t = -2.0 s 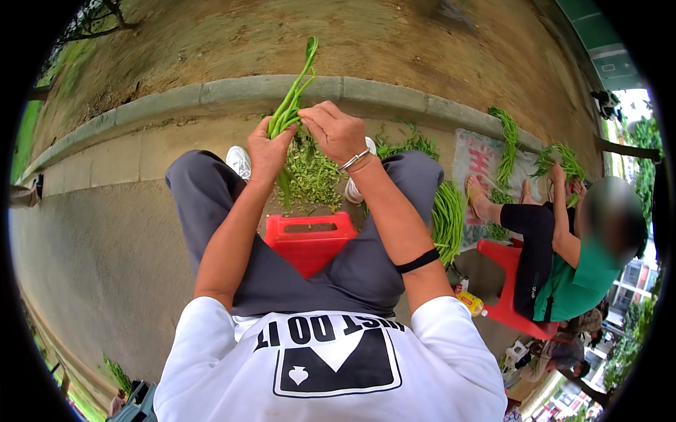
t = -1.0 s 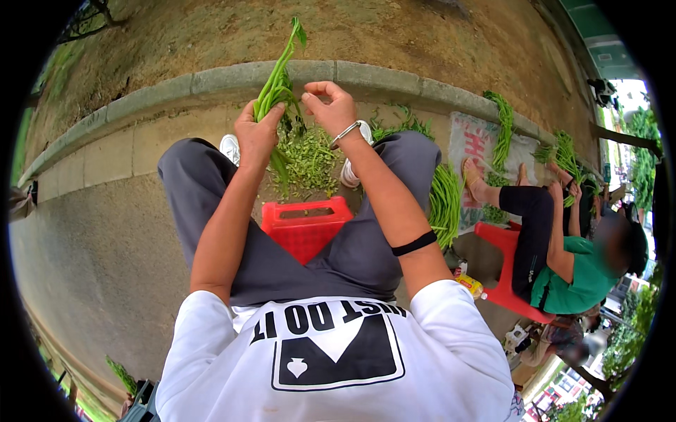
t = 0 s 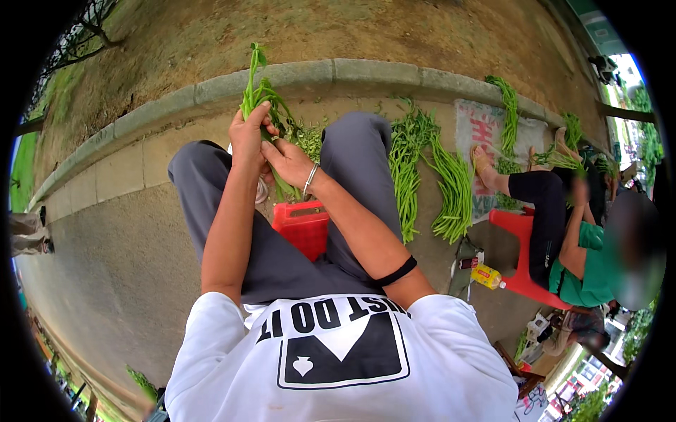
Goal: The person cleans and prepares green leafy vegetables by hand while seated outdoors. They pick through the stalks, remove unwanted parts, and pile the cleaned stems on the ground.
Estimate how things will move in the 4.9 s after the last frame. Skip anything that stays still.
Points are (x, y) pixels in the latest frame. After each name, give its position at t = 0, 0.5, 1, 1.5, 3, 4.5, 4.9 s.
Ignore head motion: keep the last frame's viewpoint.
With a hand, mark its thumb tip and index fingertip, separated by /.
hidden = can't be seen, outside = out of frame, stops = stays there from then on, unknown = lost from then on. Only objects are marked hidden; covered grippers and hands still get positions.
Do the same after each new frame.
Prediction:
small bunch of green stalks: (255, 110) (261, 113) (270, 114) (282, 116) (296, 120) (324, 120) (319, 115)
left hand: (267, 102)/(262, 108) (269, 102)/(269, 101) (273, 102)/(275, 94) (240, 97)/(261, 84) (266, 104)/(272, 102) (272, 108)/(273, 111) (266, 99)/(268, 102)
right hand: (263, 144)/(262, 153) (274, 146)/(287, 146) (283, 146)/(286, 156) (304, 130)/(293, 150) (307, 131)/(300, 145) (328, 108)/(314, 127) (325, 105)/(309, 125)

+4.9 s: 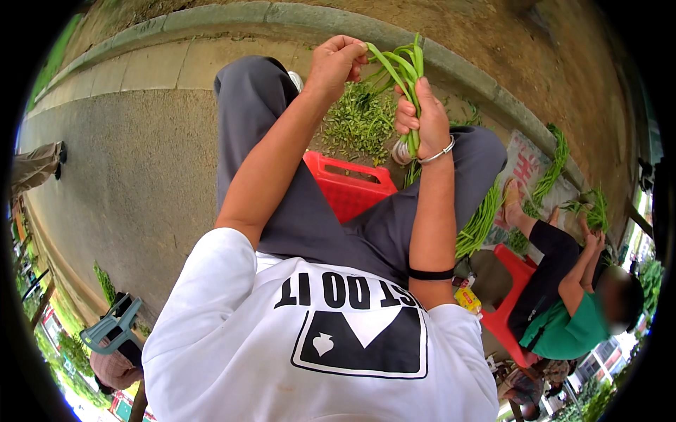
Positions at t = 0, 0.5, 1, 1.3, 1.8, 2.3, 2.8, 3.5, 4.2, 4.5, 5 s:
small bunch of green stalks: (413, 87) (451, 88) (433, 82) (419, 83) (382, 95) (384, 91) (462, 51) (449, 172) (427, 189) (435, 189) hidden
left hand: (363, 44)/(363, 48) (371, 54)/(368, 58) (378, 60)/(377, 60) (373, 55)/(371, 53) (355, 52)/(362, 40) (342, 41)/(343, 39) (336, 55)/(342, 40) (344, 82)/(345, 69) (339, 91)/(338, 80) (350, 94)/(348, 83) (352, 93)/(351, 82)
right hand: (425, 80)/(399, 91) (465, 93)/(440, 93) (431, 92)/(422, 94) (410, 93)/(419, 94) (379, 110)/(393, 110) (380, 104)/(394, 108) (479, 58)/(452, 61) (457, 172)/(444, 177) (417, 204)/(415, 211) (419, 210)/(422, 215) (429, 200)/(447, 203)

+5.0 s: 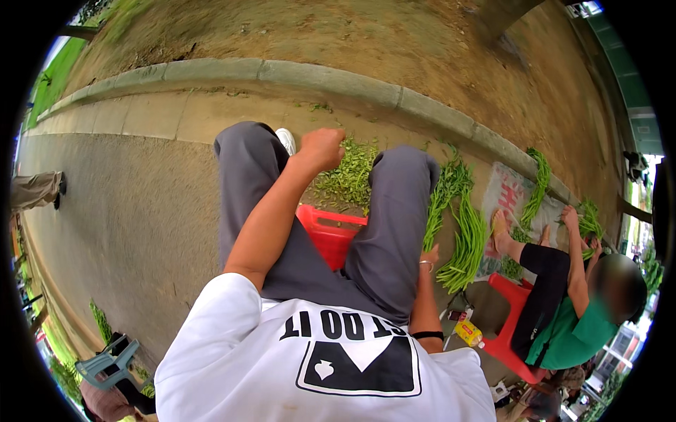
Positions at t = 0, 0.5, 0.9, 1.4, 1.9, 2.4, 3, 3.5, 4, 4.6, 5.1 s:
left hand: (344, 150)/(342, 139) (348, 144)/(346, 131) (337, 144)/(335, 128) (341, 127)/(333, 90) (340, 153)/(335, 141) (340, 155)/(338, 138) (338, 157)/(337, 141) (339, 159)/(337, 144) (337, 160)/(337, 145) (432, 182)/(435, 179) (412, 239)/(404, 242)
right hand: (422, 243)/(440, 243) (430, 123)/(472, 102) (425, 121)/(463, 105) (430, 117)/(465, 107) (481, 141)/(489, 135) (419, 259)/(426, 259) (402, 266)/(410, 264) (398, 266)/(405, 263) (397, 264)/(403, 262) (421, 260)/(426, 259) (433, 257)/(435, 259)

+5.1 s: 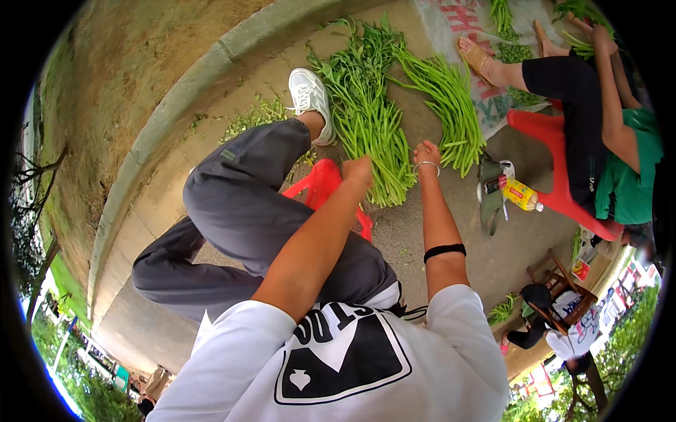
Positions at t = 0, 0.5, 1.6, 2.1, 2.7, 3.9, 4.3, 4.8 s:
large bundle of leafy green stalks: (369, 118) (369, 118) (359, 112) (360, 117) (358, 104) outside (179, 21) (187, 110)
left hand: (367, 156)/(365, 162) (343, 164)/(342, 177) (355, 154)/(358, 173) (348, 149)/(356, 164) (339, 129)/(366, 136) outside (157, 19)/(183, 12) (222, 118)/(229, 116)
right hand: (417, 144)/(422, 141) (405, 138)/(413, 139) (394, 136)/(394, 156) (393, 138)/(386, 152) (393, 143)/(393, 144) outside outside/(227, 3) (230, 112)/(248, 100)

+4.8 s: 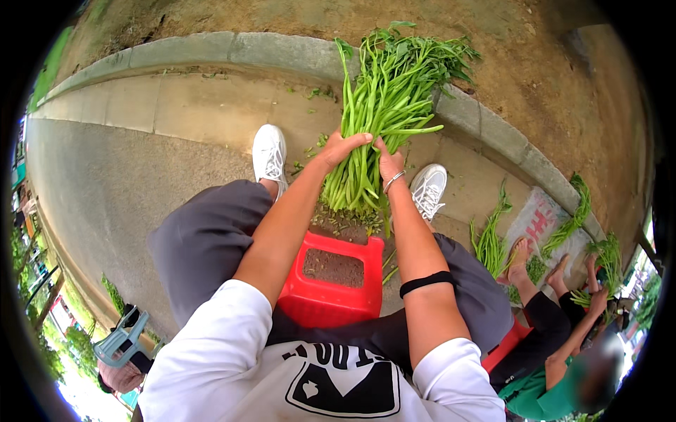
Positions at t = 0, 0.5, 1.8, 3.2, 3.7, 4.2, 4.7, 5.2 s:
large bundle of leafy green stalks: (378, 114) (376, 115) (377, 109) (356, 112) stops
left hand: (366, 137)/(362, 133) (372, 142)/(359, 126) (370, 139)/(344, 118) (354, 151)/(340, 133) (346, 151)/(334, 115) (320, 130)/(304, 101) (372, 138)/(360, 111) (400, 259)/(398, 245)
right hand: (374, 138)/(386, 139) (378, 142)/(376, 137) (391, 139)/(395, 130) (374, 159)/(378, 159) (324, 134)/(338, 122) (376, 143)/(385, 134) (399, 153)/(405, 149) (402, 140)/(408, 150)

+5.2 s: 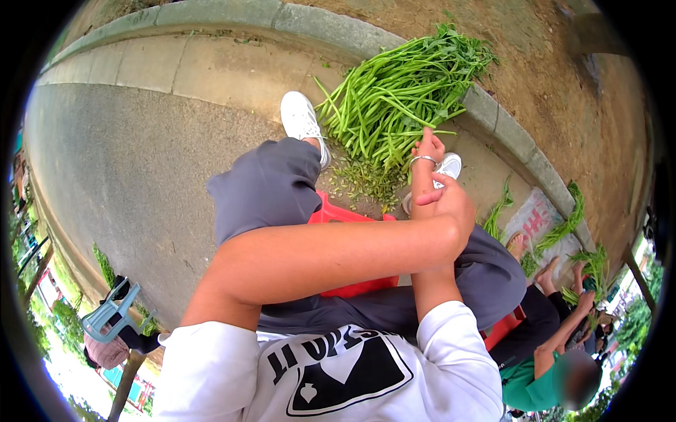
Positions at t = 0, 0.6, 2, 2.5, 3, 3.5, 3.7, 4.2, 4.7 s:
small bunch of green stalks: hidden hidden hidden hidden (350, 94) (364, 101) (420, 75) (532, 102) (509, 131)
left hand: (434, 226)/(432, 214) (433, 238)/(430, 222) (440, 207)/(441, 190) (422, 183)/(432, 158) (430, 191)/(439, 169) (445, 185)/(445, 170) (469, 194)/(467, 185) (460, 223)/(462, 212) (511, 94)/(506, 166)
right hand: (427, 127)/(431, 137) (427, 138)/(435, 136) (335, 116)/(348, 109) (322, 98)/(347, 103) (330, 106)/(343, 110) (363, 117)/(354, 117) (432, 90)/(417, 90) (545, 141)/(529, 130) (497, 149)/(484, 134)

